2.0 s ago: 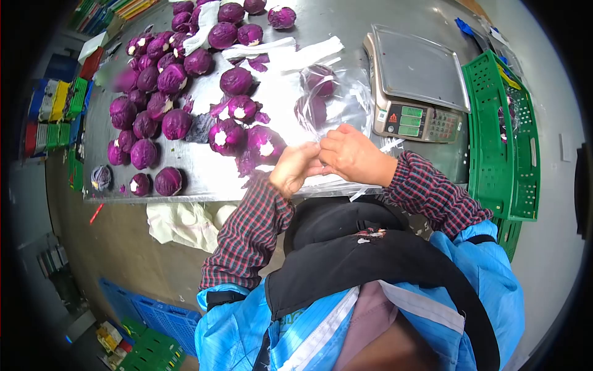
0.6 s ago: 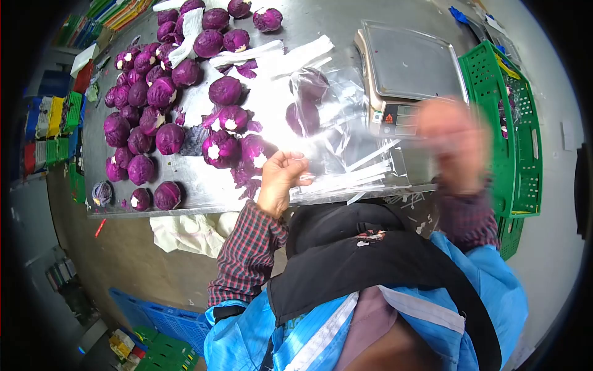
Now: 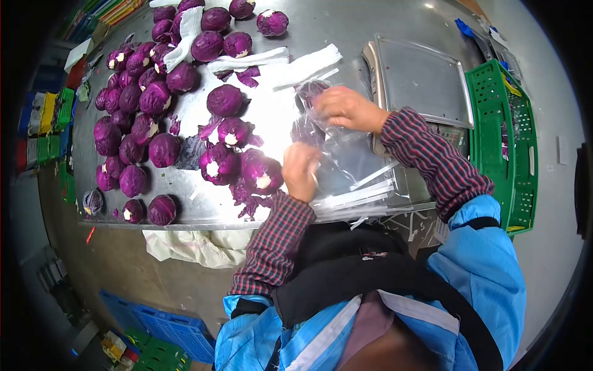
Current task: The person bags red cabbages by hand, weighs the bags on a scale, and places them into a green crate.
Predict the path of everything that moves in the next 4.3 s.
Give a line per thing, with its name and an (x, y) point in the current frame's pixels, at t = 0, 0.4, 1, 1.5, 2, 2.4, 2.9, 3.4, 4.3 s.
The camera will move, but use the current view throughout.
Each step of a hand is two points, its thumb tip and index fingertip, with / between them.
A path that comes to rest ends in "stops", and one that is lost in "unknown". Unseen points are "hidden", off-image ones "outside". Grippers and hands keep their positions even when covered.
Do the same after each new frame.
clear plastic bag with two red cabbages: (317, 121) (327, 156) (347, 176) (363, 174) (449, 94) (450, 100) (505, 113) (508, 143) hidden
left hand: (315, 159)/(311, 155) (266, 151)/(276, 158) (338, 202)/(333, 164) (335, 154)/(337, 143) (435, 80)/(409, 62) (416, 102)/(392, 84) (502, 117)/(493, 82) (401, 163)/(402, 158) (307, 157)/(302, 160)
right hand: (336, 116)/(324, 97) (378, 108)/(375, 122) (370, 167)/(371, 141) (381, 152)/(363, 148) (474, 78)/(462, 77) (460, 86)/(447, 53) (504, 98)/(490, 91) (514, 135)/(508, 130) (331, 166)/(336, 156)

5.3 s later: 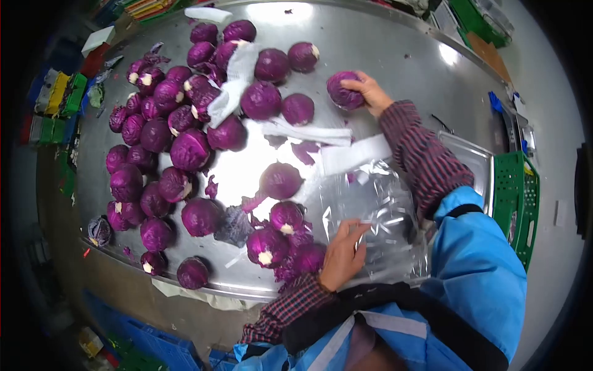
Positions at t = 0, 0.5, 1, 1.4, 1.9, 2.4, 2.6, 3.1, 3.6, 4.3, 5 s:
clear plastic bag: (369, 204) (379, 221) (354, 215) (325, 203) (321, 186) (338, 209) (345, 219) (360, 225) (364, 230) (362, 233) (369, 248)
red cabbage: (346, 90) (382, 217) (366, 210) (334, 191) (334, 191) (334, 191) (334, 191) (359, 188) (373, 221) (367, 231) (367, 231)
red cabbage: (303, 57) (303, 57) (303, 57) (303, 57) (301, 56) (385, 251) (344, 219) (338, 206) stops
white foam sleeve: (355, 154) (355, 154) (355, 154) (355, 154) (355, 154) (355, 154) (355, 154) (395, 145) stops
left hand: (364, 246)/(369, 226) (374, 266)/(397, 239) (355, 266)/(352, 264) (339, 226)/(340, 220) (347, 228)/(343, 216) (367, 236)/(362, 228) (377, 256)/(377, 253) (366, 270)/(362, 267) (379, 281)/(379, 277) (366, 278)/(363, 270) (357, 262)/(361, 270)
right hand: (344, 83)/(343, 75) (385, 243)/(379, 208) (386, 201)/(358, 200) (366, 196)/(355, 210) (302, 66)/(298, 47) (407, 238)/(374, 228) (354, 234)/(348, 214) (356, 216)/(351, 194) (367, 231)/(375, 220) (367, 237)/(367, 224) (372, 288)/(371, 280)

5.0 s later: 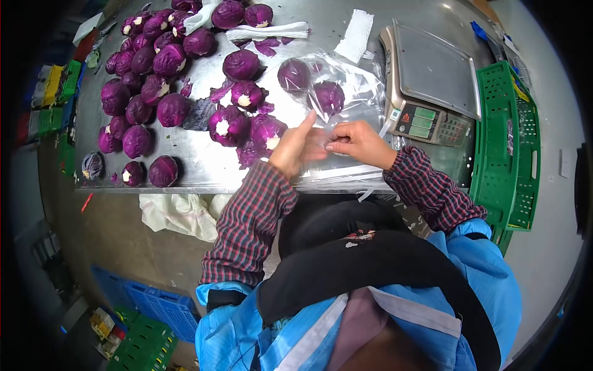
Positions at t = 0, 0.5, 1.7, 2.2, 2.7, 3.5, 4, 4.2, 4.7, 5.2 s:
clear plastic bag: (320, 97) (326, 96) (318, 90) (318, 90) (333, 82) (353, 142) (399, 111) (447, 73) (452, 80) (452, 82)
red cabbage: (327, 98) (327, 98) (327, 98) (327, 98) (352, 83) (357, 132) (414, 113) (457, 84) (462, 88) (464, 93)
red cabbage: (294, 75) (294, 75) (294, 75) (294, 75) (310, 110) (349, 113) (370, 116) (423, 69) (438, 74) (440, 72)
left hand: (307, 112)/(320, 134) (330, 124)/(332, 131) (319, 127)/(320, 136) (300, 129)/(292, 110) (276, 82)/(277, 85) (341, 160)/(337, 132) (356, 58)/(373, 85) (440, 80)/(422, 54) (421, 88)/(407, 66) (447, 102)/(427, 88)
right hand: (332, 147)/(331, 141) (333, 145)/(336, 136) (326, 156)/(325, 150) (420, 143)/(409, 125) (387, 65)/(373, 69) (378, 131)/(365, 111) (440, 102)/(426, 103) (469, 86)/(458, 86) (513, 97)/(511, 82) (454, 85)/(436, 64)

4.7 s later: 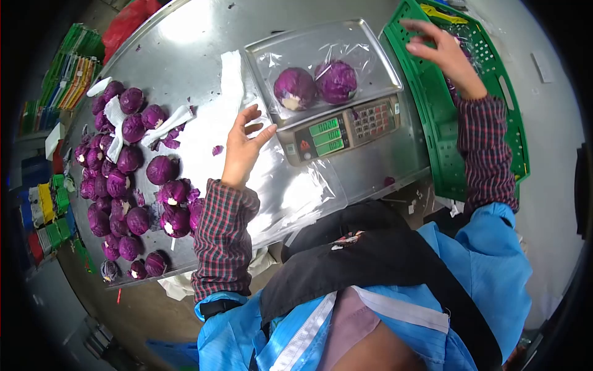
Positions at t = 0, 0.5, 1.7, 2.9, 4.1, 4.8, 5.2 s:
clear plastic bag: (317, 82) (319, 84) (455, 53) hidden hidden hidden hidden
clear plastic bag: hidden hidden hidden (170, 175) (136, 182) (161, 186) (157, 184)
red cabbage: (154, 117) (154, 117) (154, 117) (154, 117) (160, 199) (197, 181) (199, 153)
left hand: (275, 127)/(258, 106) (320, 115)/(302, 105) (293, 188)/(288, 184) (165, 207)/(167, 202) (142, 197)/(140, 188) (180, 219)/(172, 209) (167, 226)/(163, 226)
right hand: (407, 46)/(401, 24) (320, 87)/(300, 70) (452, 66)/(450, 63) (201, 175)/(200, 167) (133, 215)/(129, 200) (172, 195)/(169, 183) (171, 149)/(171, 158)

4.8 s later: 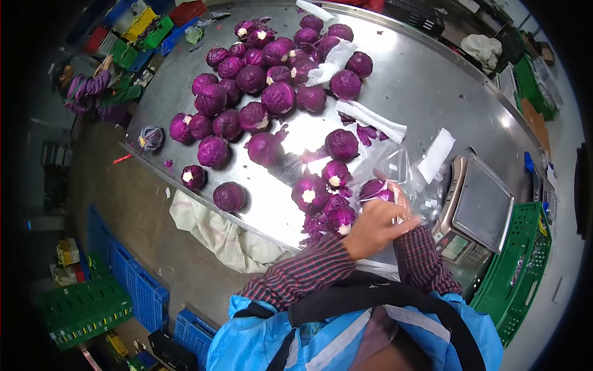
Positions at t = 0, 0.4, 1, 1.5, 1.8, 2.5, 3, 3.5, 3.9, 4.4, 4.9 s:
clear plastic bag: (389, 181) (376, 170) (367, 158) (371, 160) (382, 167) (390, 179) (394, 182) (403, 195) (423, 218) (421, 219) (421, 222)
red cabbage: (376, 194) (386, 174) (400, 175) stops
red cabbage: (304, 70) (304, 70) (304, 70) (309, 55) (440, 120) (376, 181) (381, 176) (388, 186) (396, 205) stops
left hand: (398, 227)/(407, 217) (377, 218)/(375, 214) (365, 191)/(362, 181) (370, 193)/(377, 180) (390, 194)/(389, 185) (388, 205)/(391, 202) (382, 215)/(384, 208) (381, 233)/(376, 225) (394, 257)/(388, 254) (399, 248)/(402, 247) (392, 244)/(392, 242)
right hand: (379, 192)/(373, 176) (405, 162)/(386, 160) (305, 72)/(309, 60) (304, 59)/(310, 47) (450, 108)/(424, 102) (368, 189)/(392, 166) (378, 184)/(403, 167) (383, 195)/(400, 176) (403, 266)/(399, 253) (404, 274)/(407, 264) (403, 276)/(403, 266)

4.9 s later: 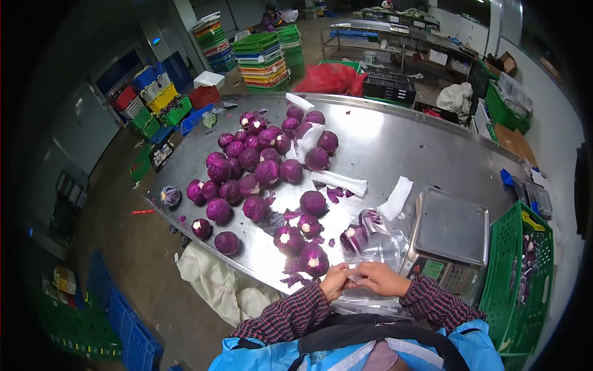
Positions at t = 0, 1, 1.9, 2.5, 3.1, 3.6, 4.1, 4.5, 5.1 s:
clear plastic bag: (371, 241) (366, 244) (360, 237) (376, 282) (372, 290) (461, 222) (461, 227) (461, 227) (462, 233)
red cabbage: (372, 221) (372, 221) (379, 252) (383, 276) (384, 287) (470, 232) (471, 236) stops
red cabbage: (354, 238) (354, 238) (354, 252) (364, 288) (357, 298) (447, 222) (453, 224) stops
thin white adhesive backing strip: hidden (468, 261) (433, 299) (416, 313) stops
left hand: (354, 268)/(355, 268) (351, 273)/(350, 272) (328, 235)/(330, 239) (363, 298)/(367, 272) (358, 276)/(359, 276) (449, 200)/(449, 208) (440, 215)/(429, 198) (431, 223)/(426, 212) (455, 237)/(444, 237)
right hand: (359, 285)/(356, 276) (485, 279)/(486, 274) (399, 213)/(392, 225) (400, 278)/(400, 279) (395, 260)/(390, 271) (470, 241)/(472, 227) (502, 250)/(508, 240) (516, 253)/(521, 244) (458, 228)/(456, 224)

